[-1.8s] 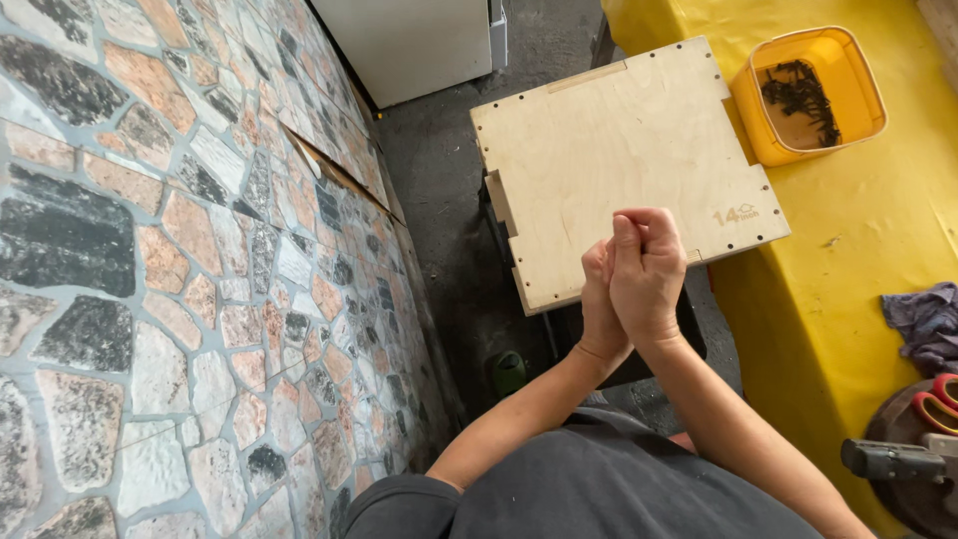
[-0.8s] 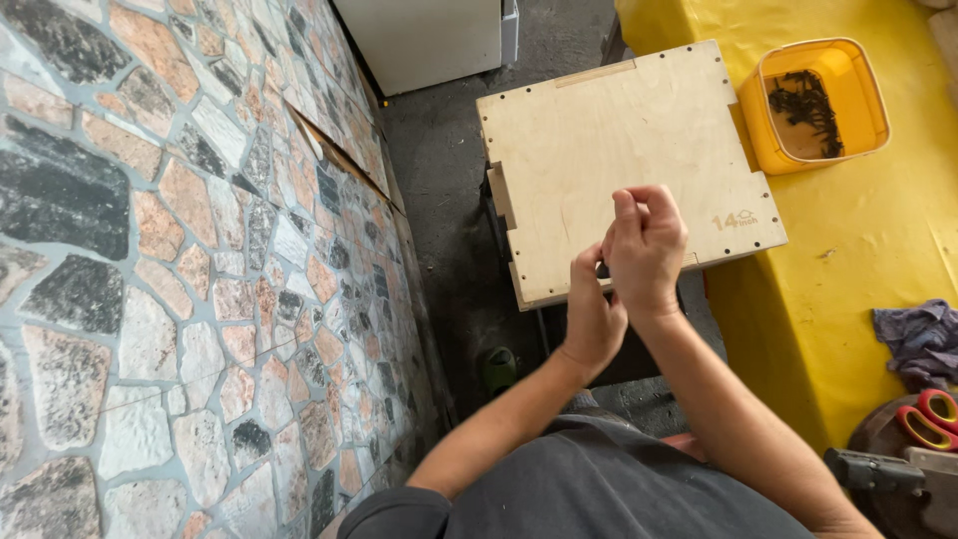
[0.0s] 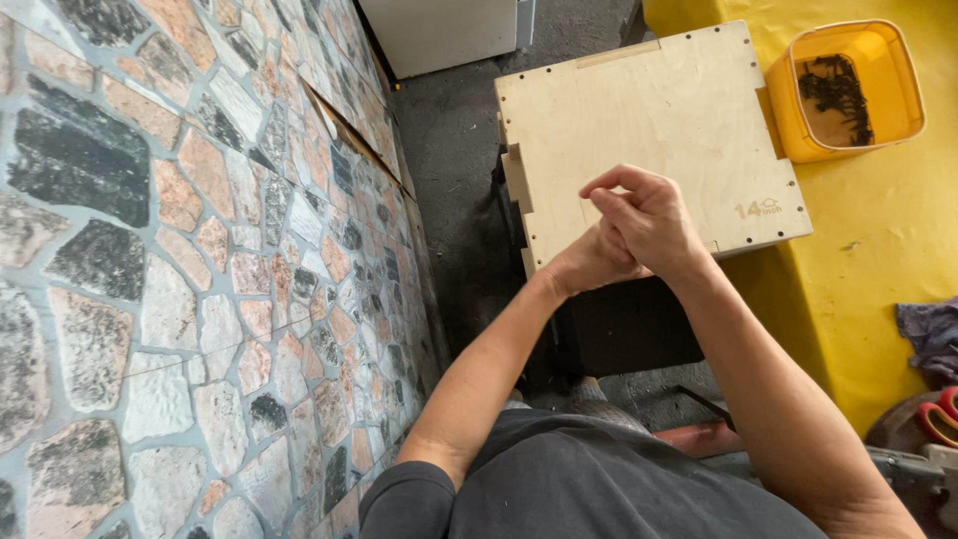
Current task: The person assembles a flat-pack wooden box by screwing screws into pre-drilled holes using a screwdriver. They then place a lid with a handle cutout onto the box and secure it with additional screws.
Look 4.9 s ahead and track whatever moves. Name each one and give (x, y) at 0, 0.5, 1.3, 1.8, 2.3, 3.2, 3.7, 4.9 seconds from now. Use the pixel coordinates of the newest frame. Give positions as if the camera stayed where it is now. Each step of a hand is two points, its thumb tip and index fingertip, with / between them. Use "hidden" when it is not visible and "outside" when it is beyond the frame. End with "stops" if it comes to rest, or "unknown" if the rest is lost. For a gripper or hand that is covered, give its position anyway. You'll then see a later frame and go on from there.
left hand: (656, 265)/(650, 258) (599, 231)/(634, 237) (657, 261)/(653, 242) (654, 251)/(640, 242) (653, 266)/(650, 251) (643, 274)/(637, 264) (615, 236)/(635, 257) (646, 257)/(634, 247)
right hand: (595, 197)/(585, 201) (631, 192)/(622, 197) (597, 190)/(592, 195) (609, 209)/(602, 209) (595, 203)/(587, 201) (583, 252)/(568, 242) (610, 222)/(603, 226) (604, 215)/(593, 218)

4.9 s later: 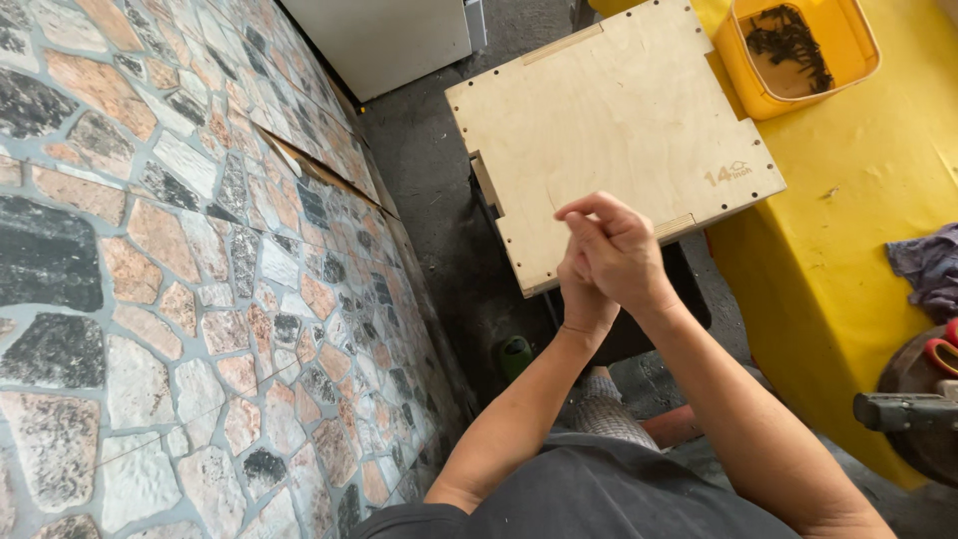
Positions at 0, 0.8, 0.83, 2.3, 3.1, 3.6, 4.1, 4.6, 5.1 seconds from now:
left hand: (626, 248)/(613, 240) (607, 271)/(600, 241) (600, 272)/(588, 239) (652, 259)/(651, 232) (648, 249)/(633, 217) (640, 276)/(643, 256) (626, 254)/(602, 229) (626, 237)/(597, 214) (647, 267)/(653, 247)
right hand: (575, 215)/(564, 220) (568, 257)/(560, 242) (573, 264)/(563, 244) (626, 250)/(620, 231) (618, 253)/(622, 234) (623, 263)/(607, 235) (604, 260)/(601, 238) (598, 249)/(584, 228) (634, 259)/(635, 240)

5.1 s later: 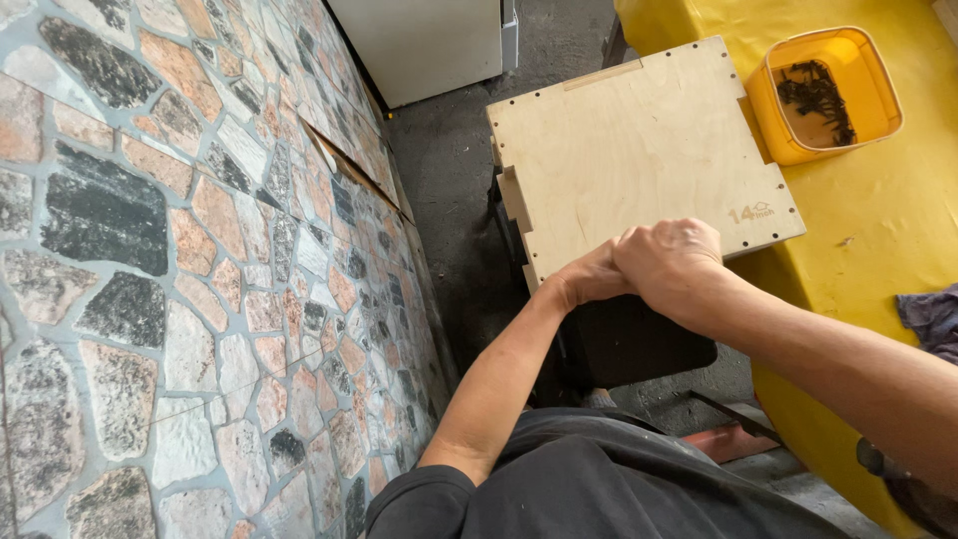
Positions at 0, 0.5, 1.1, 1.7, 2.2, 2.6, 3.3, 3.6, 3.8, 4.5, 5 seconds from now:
blue-handled screwdriver: hidden hidden hidden (787, 245) (925, 217) (934, 211) (903, 211) (892, 205) (831, 218) (674, 283) (671, 294)
small black screw: hidden hidden hidden hidden hidden hidden hidden hidden (662, 178) (572, 296) (575, 294)
left hand: (662, 287)/(669, 269) (656, 280)/(637, 250) (653, 276)/(654, 272) (754, 255)/(754, 194) (794, 124)/(798, 107) (805, 97)/(808, 94) (811, 94)/(816, 85) (769, 120)/(769, 113) (662, 167)/(663, 161) (570, 295)/(568, 289) (567, 297)/(573, 295)
right hand: (652, 278)/(654, 260) (639, 288)/(637, 253) (638, 294)/(635, 264) (798, 279)/(824, 247) (920, 231)/(949, 223) (928, 226)/(954, 215) (900, 234)/(923, 214) (882, 218)/(912, 208) (827, 234)/(852, 219) (671, 300)/(692, 275) (669, 311)/(690, 286)

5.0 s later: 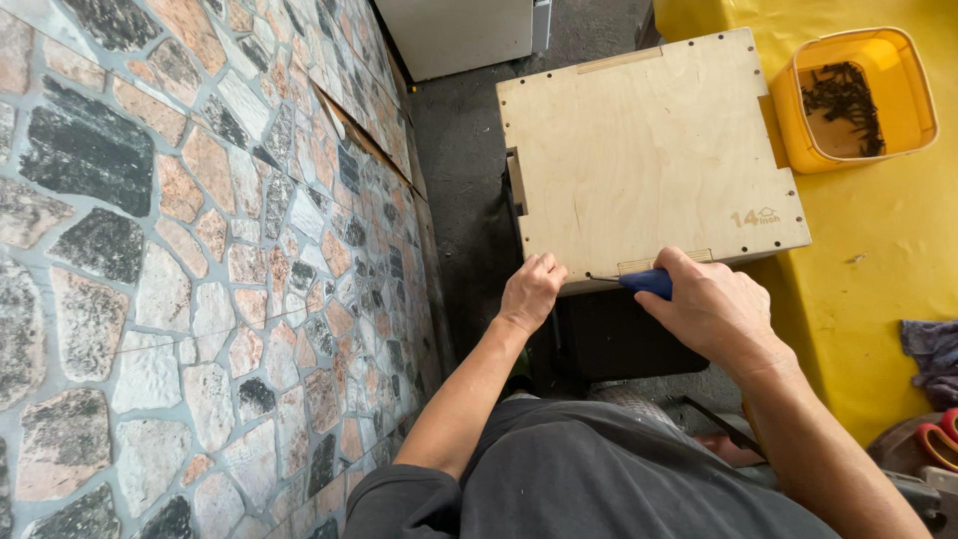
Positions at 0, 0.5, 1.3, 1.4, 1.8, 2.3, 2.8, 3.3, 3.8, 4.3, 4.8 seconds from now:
blue-handled screwdriver: (645, 281) (619, 277) (605, 279) (606, 279) (603, 278) (595, 270) (592, 274) (589, 277) (581, 274) (583, 271) (574, 270)
left hand: (552, 278)/(558, 277) (561, 281)/(556, 276) (561, 282)/(558, 277) (561, 280)/(559, 277) (560, 280)/(558, 277) (560, 281)/(558, 276) (613, 268)/(595, 243) (629, 298)/(631, 219) (609, 286)/(584, 254) (591, 287)/(576, 242) (600, 287)/(566, 243)
right hand: (640, 298)/(666, 275) (614, 297)/(637, 273) (603, 299)/(619, 271) (601, 298)/(618, 271) (595, 295)/(619, 273) (584, 280)/(616, 266) (575, 253)/(591, 246) (614, 285)/(579, 260) (568, 261)/(601, 250) (599, 278)/(601, 256) (576, 282)/(579, 254)

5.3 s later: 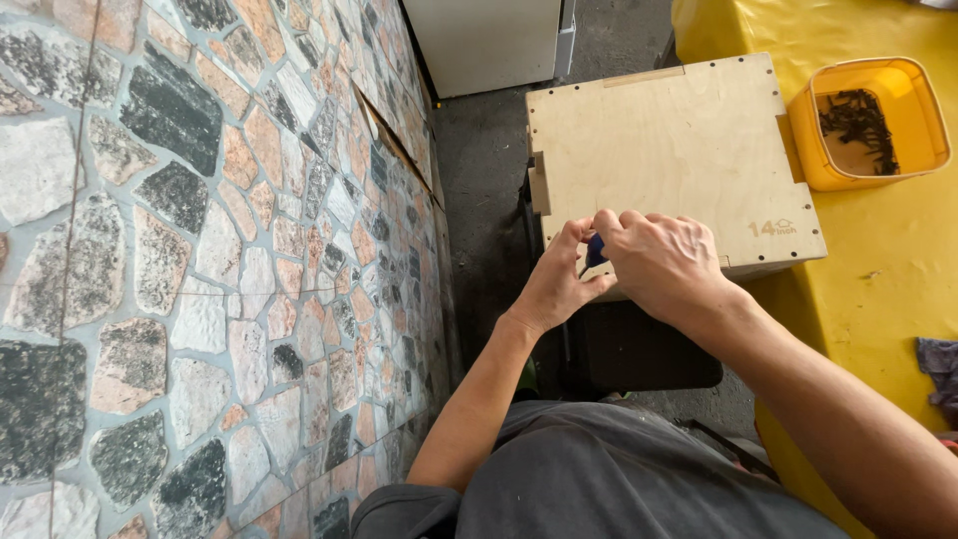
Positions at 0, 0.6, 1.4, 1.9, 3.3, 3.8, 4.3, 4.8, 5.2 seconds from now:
left hand: (616, 276)/(598, 225) (619, 272)/(597, 245) (614, 268)/(607, 256) (618, 285)/(612, 259) (631, 262)/(603, 236) (631, 252)/(618, 242) (613, 284)/(619, 253) (595, 296)/(580, 237) (619, 272)/(601, 256)
right hand: (612, 252)/(613, 226) (611, 271)/(596, 236) (592, 263)/(609, 244) (620, 278)/(606, 248) (617, 269)/(603, 242) (618, 280)/(592, 244) (610, 275)/(589, 253) (602, 264)/(599, 240) (588, 270)/(594, 252)

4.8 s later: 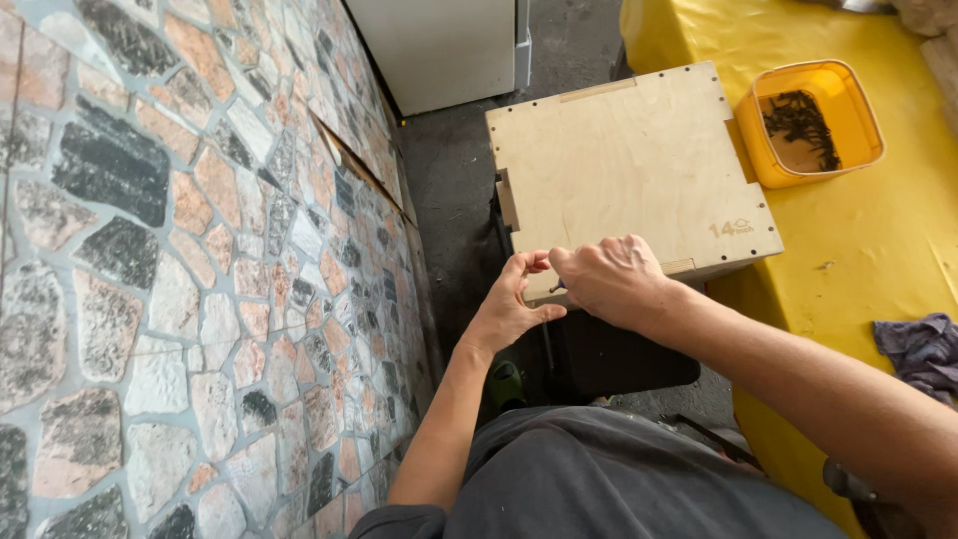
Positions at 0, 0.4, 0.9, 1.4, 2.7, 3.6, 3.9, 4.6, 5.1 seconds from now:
left hand: (568, 313)/(549, 257) (589, 288)/(570, 274) (611, 286)/(598, 269) (599, 295)/(602, 278) (593, 293)/(586, 293) (607, 285)/(590, 247) (608, 294)/(607, 253) (617, 297)/(616, 262) (609, 277)/(553, 244)
right hand: (571, 282)/(567, 259) (558, 290)/(563, 272) (599, 306)/(559, 273) (572, 283)/(573, 270) (566, 283)/(563, 269) (577, 292)/(576, 267) (592, 293)/(564, 269) (587, 296)/(587, 266) (591, 294)/(586, 266)

